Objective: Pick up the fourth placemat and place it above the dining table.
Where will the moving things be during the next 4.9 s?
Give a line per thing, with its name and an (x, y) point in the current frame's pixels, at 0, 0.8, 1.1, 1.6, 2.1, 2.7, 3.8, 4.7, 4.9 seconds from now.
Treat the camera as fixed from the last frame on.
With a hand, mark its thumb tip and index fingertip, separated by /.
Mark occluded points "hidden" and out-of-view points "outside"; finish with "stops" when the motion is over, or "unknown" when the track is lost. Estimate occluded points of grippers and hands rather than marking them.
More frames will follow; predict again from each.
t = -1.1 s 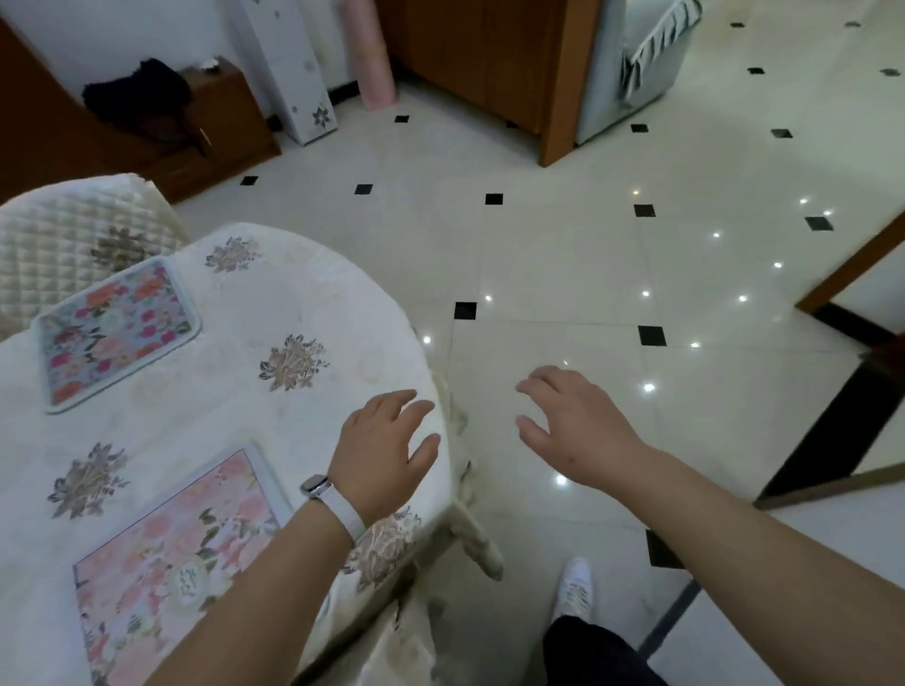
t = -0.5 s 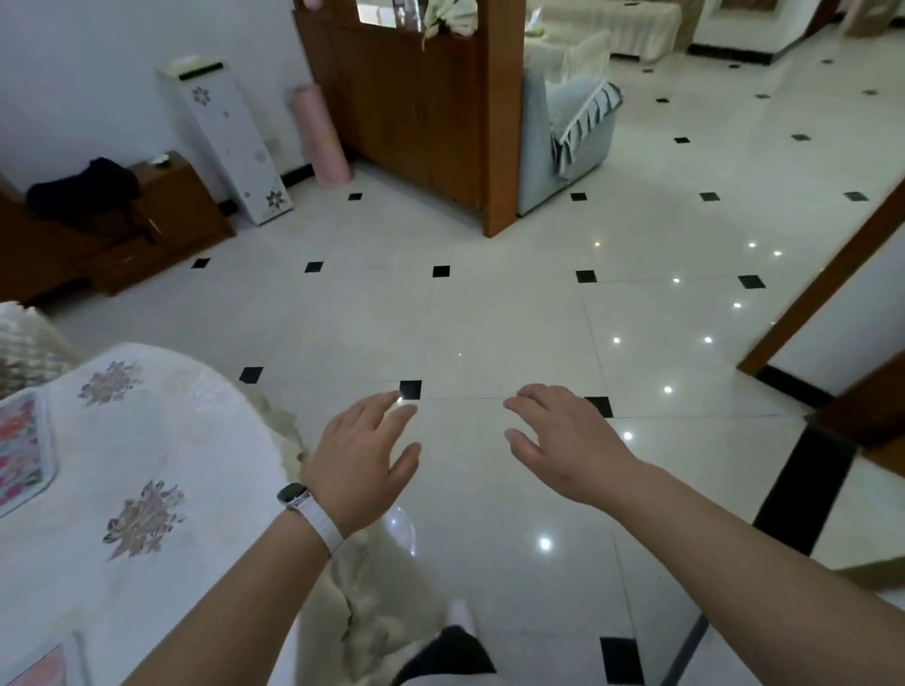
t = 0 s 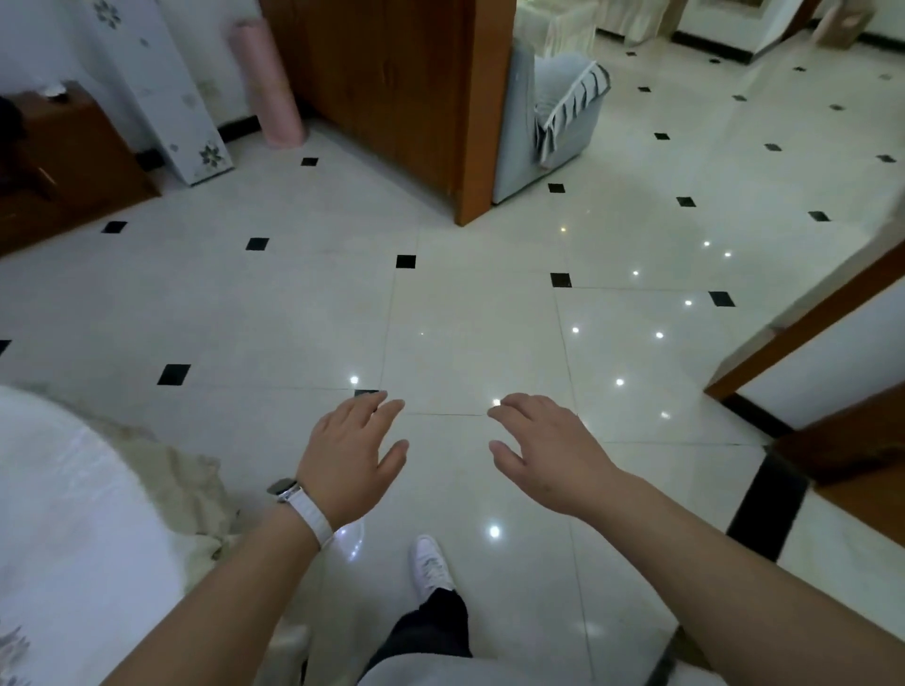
left hand: (401, 444)/(395, 411) (290, 239)/(281, 234) (269, 182)/(255, 182) (133, 176)/(112, 183) outside outside outside outside outside
right hand: (496, 443)/(493, 412) (368, 206)/(364, 198) (324, 147)/(315, 144) (190, 134)/(177, 134) outside outside outside outside outside

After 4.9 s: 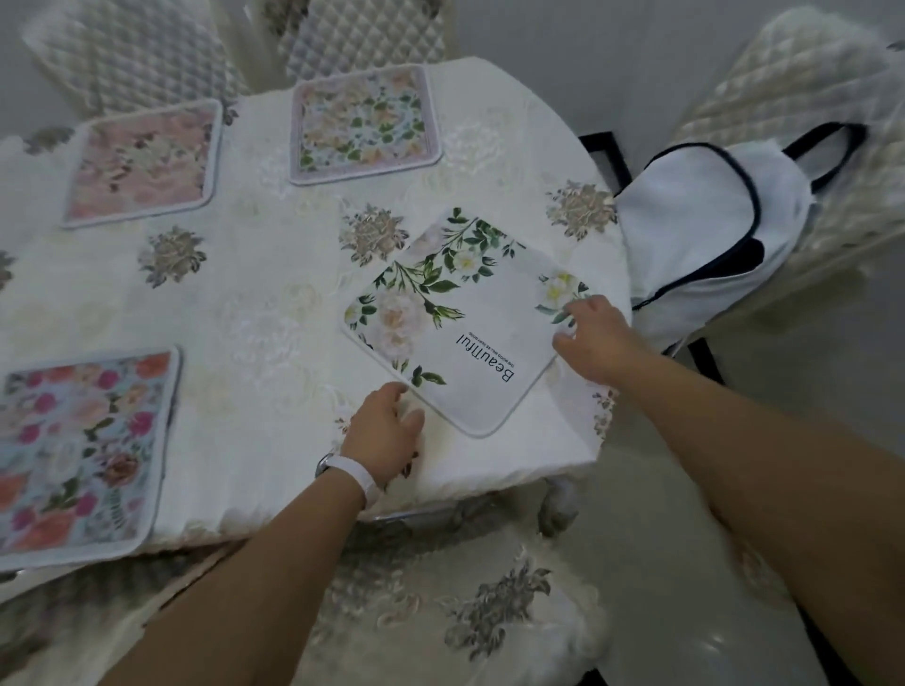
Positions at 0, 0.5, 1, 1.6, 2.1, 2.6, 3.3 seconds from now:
white floral placemat with "Beautiful" text: (465, 318) (464, 324) (465, 348) (417, 377) (389, 384) (391, 392) (391, 392)
left hand: (417, 409)/(407, 387) (421, 397)/(407, 385) (390, 452)/(394, 450) (395, 475)/(383, 457) (310, 474)/(298, 454) (286, 462)/(281, 439) (312, 518)/(287, 458)
right hand: (559, 331)/(568, 307) (571, 294)/(578, 278) (574, 371)/(574, 367) (443, 485)/(447, 487) (489, 414)/(489, 412) (479, 466)/(497, 474) (478, 488)/(485, 442)

